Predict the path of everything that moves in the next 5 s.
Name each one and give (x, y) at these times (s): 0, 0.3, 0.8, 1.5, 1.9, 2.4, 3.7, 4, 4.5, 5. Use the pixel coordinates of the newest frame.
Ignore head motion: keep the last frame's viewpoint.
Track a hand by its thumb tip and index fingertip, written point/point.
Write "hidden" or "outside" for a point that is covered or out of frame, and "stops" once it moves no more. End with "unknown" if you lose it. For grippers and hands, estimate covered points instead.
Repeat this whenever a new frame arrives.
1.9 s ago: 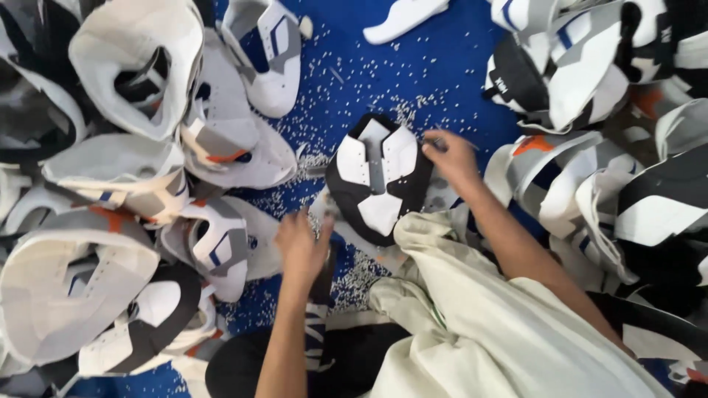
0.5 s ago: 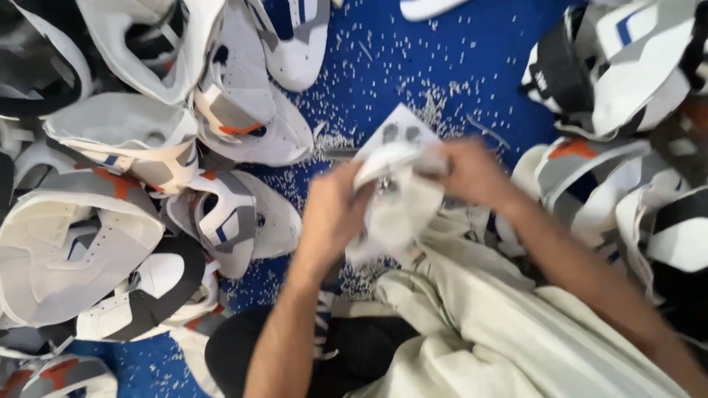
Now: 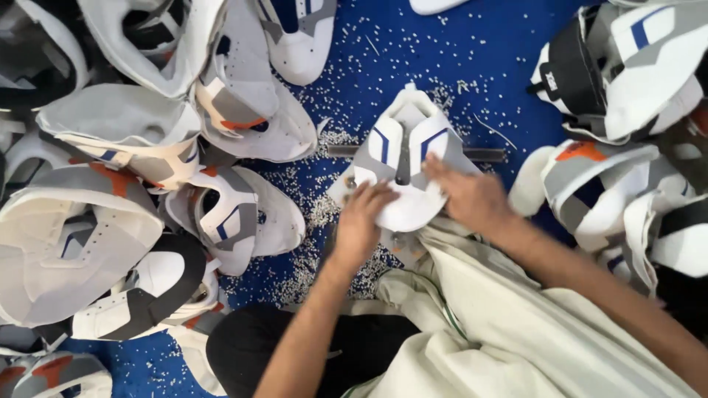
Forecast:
flat metal striking bar with wrapped handle: (330, 245) (330, 245) (330, 245) (327, 294) (314, 332) (343, 245) (345, 276) (382, 226) (391, 208) (287, 316)
thin metal hole punch: hidden hidden (434, 194) (414, 171) (407, 186) (419, 161) (417, 147) (426, 160) (425, 144) (425, 128)
left hand: (369, 210)/(393, 192) (387, 224)/(401, 205) (400, 241)/(399, 213) (335, 331)/(310, 288) (379, 355)/(323, 304) (377, 290)/(353, 282) (393, 281)/(364, 272) (395, 267)/(373, 256) (393, 258)/(368, 243) (382, 311)/(346, 301)
right hand: (449, 187)/(425, 166) (441, 226)/(413, 193) (431, 202)/(417, 191) (409, 175)/(405, 175) (401, 190)/(393, 179) (414, 160)/(408, 169) (410, 149)/(404, 153) (417, 153)/(411, 153) (403, 166)/(395, 152) (419, 126)/(418, 131)

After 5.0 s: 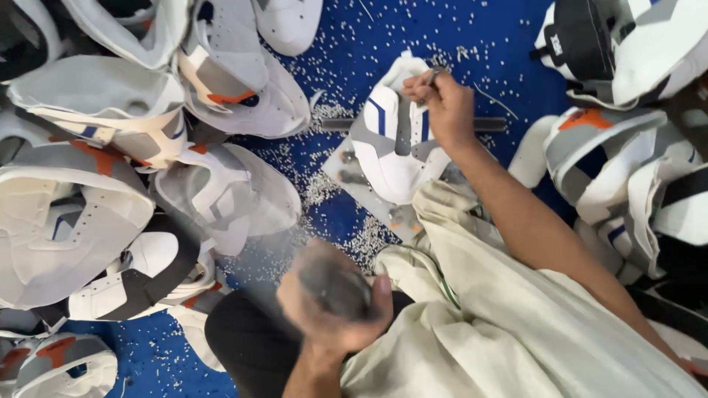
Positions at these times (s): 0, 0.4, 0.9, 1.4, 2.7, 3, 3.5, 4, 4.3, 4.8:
flat metal striking bar with wrapped handle: (282, 276) (376, 194) (253, 299) (351, 212) (339, 204) (358, 187) (344, 220) (273, 357) (339, 234) (345, 280)
thin metal hole punch: (427, 86) (443, 83) (388, 125) (397, 123) (392, 101) (389, 111) (385, 127) (385, 98) (427, 69) (456, 102)
white and grey shoe upper with blue stripes: (403, 130) (403, 130) (402, 132) (406, 137) (403, 139) (404, 136) (398, 145) (392, 141) (395, 137) (394, 120)
left hand: (380, 271)/(343, 261) (387, 238)/(367, 219) (360, 302)/(322, 282) (376, 255)/(353, 246) (377, 247)/(349, 238) (376, 229)/(350, 216) (373, 233)/(353, 220) (364, 251)/(327, 235) (357, 277)/(332, 268) (367, 111)/(348, 109)
right hand: (420, 85)/(419, 90) (433, 79)/(429, 85) (380, 132)/(376, 133) (387, 121)/(383, 119) (387, 100)/(381, 103) (385, 128)/(375, 123) (388, 123)/(381, 116) (375, 102)/(375, 102) (421, 64)/(412, 73) (439, 105)/(445, 93)

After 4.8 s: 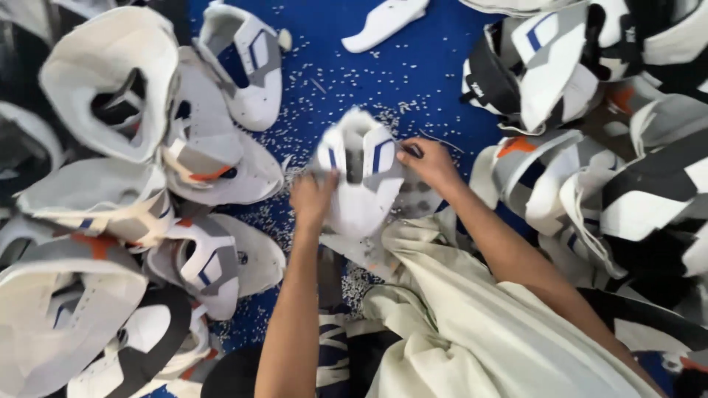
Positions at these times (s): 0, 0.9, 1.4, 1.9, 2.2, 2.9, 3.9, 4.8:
flat metal striking bar with wrapped handle: (332, 310) (332, 310) (332, 310) (332, 310) (332, 310) (332, 310) (320, 316) (322, 270)
thin metal hole punch: (413, 150) (391, 272) hidden hidden hidden (458, 191) (385, 187) (386, 174)
white and grey shoe upper with blue stripes: (358, 175) outside stops
black and white shoe upper: (496, 80) (346, 222) (347, 141) (366, 181) (372, 191) stops
left hand: (335, 170)/(319, 169) (318, 230)/(305, 222) (316, 179)/(319, 160) (355, 245)/(368, 224) (382, 259)/(371, 236) (361, 219)/(320, 199) (350, 339)/(329, 309) (368, 308)/(344, 304)
right hand: (398, 155)/(402, 145) (389, 283)/(380, 273) (368, 139)/(354, 115) (410, 225)/(380, 202) (417, 238)/(391, 220) (448, 189)/(444, 183) (378, 190)/(377, 192) (382, 171)/(378, 179)

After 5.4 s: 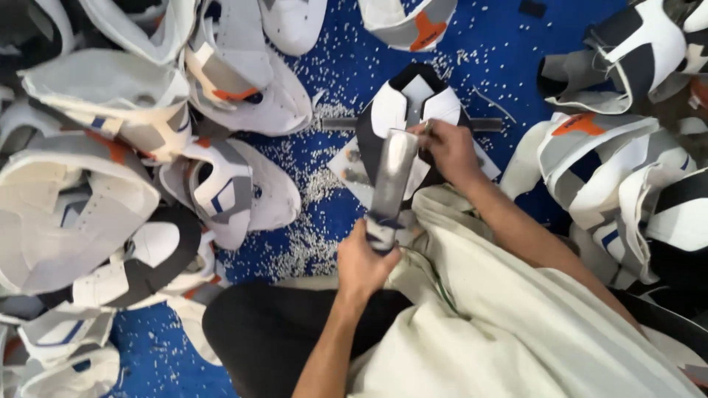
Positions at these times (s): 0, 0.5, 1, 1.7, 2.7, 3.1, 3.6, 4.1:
flat metal striking bar with wrapped handle: (389, 193) (397, 188) (395, 188) (385, 192) (326, 221) (352, 241) (262, 341) (353, 206)
thin metal hole punch: (427, 129) (427, 127) (427, 124) (444, 90) (391, 137) (383, 164) (395, 129) (396, 116)
black and white shoe upper: (414, 128) (416, 132) (411, 135) (408, 140) stops
left hand: (397, 246)/(377, 235) (400, 241)/(378, 226) (402, 238)/(379, 224) (396, 242)/(376, 229) (367, 266)/(343, 262) (380, 259)/(355, 242) (371, 292)/(340, 284) (378, 252)/(353, 242)
right hand: (421, 136)/(414, 133) (427, 142)/(422, 135) (430, 128)/(413, 125) (447, 77)/(438, 88) (384, 141)/(380, 141) (386, 166)/(370, 159) (388, 130)/(382, 134) (391, 112)/(385, 121)

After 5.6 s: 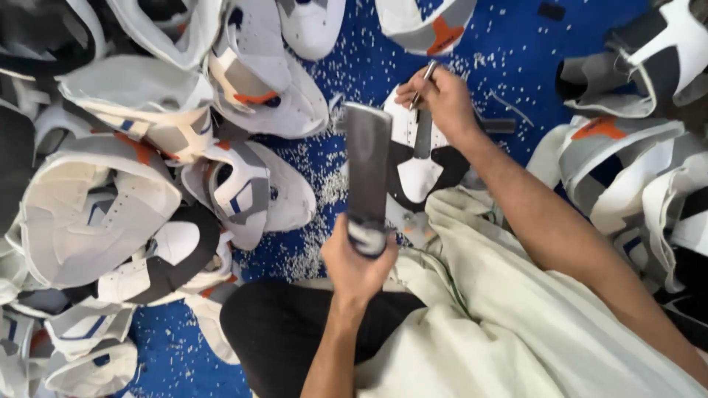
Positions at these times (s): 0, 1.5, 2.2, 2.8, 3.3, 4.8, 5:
flat metal striking bar with wrapped handle: (366, 182) (348, 237) (348, 237) (348, 237) (348, 237) (380, 184) (345, 202)
thin metal hole punch: (421, 85) (438, 29) hidden hidden hidden (455, 114) (443, 122)
white and grey shoe upper with blue stripes: (425, 20) outside (436, 92) (429, 132) (427, 138) (425, 125) (426, 134)
left hand: (392, 234)/(368, 223) (346, 196)/(343, 189) (397, 98)/(395, 70) (404, 189)/(424, 169) (414, 214)/(420, 182) (402, 238)/(379, 229) (393, 257)/(363, 246)
right hand: (417, 77)/(412, 85) (443, 40)/(428, 9) (458, 85)/(468, 61) (458, 195)/(436, 159) (455, 172)/(439, 158) (448, 110)/(441, 120) (436, 121)/(432, 126)

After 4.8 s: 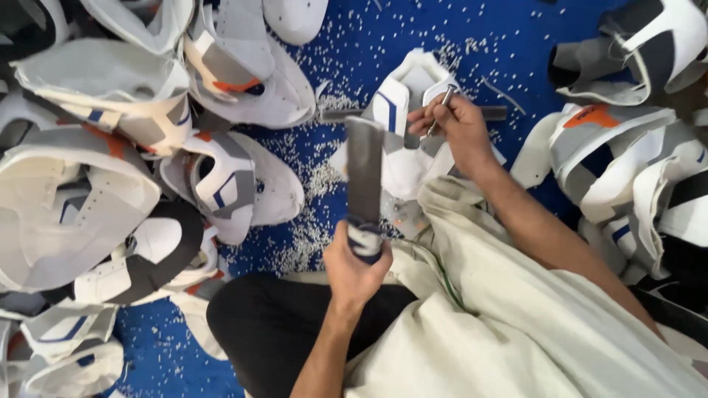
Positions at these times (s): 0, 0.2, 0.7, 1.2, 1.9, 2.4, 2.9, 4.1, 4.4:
flat metal striking bar with wrapped handle: (364, 190) (326, 215) (383, 190) (387, 183) (365, 216) (370, 175) (396, 162) (336, 214) (282, 355)
thin metal hole punch: (439, 112) (427, 120) (436, 120) (434, 109) (432, 94) (444, 79) (433, 98) (401, 116) (396, 123)
left hand: (391, 241)/(366, 233) (382, 264)/(350, 254) (399, 240)/(376, 230) (400, 235)/(377, 225) (402, 247)/(369, 228) (392, 233)/(367, 228) (405, 217)/(377, 202) (374, 259)/(346, 254) (366, 284)/(336, 274)
right hand: (432, 108)/(426, 118) (421, 120)/(416, 124) (423, 120)/(416, 121) (423, 107)/(419, 111) (427, 87)/(421, 93) (443, 69)/(435, 78) (437, 108)/(428, 88) (400, 105)/(395, 109) (390, 128)/(387, 131)

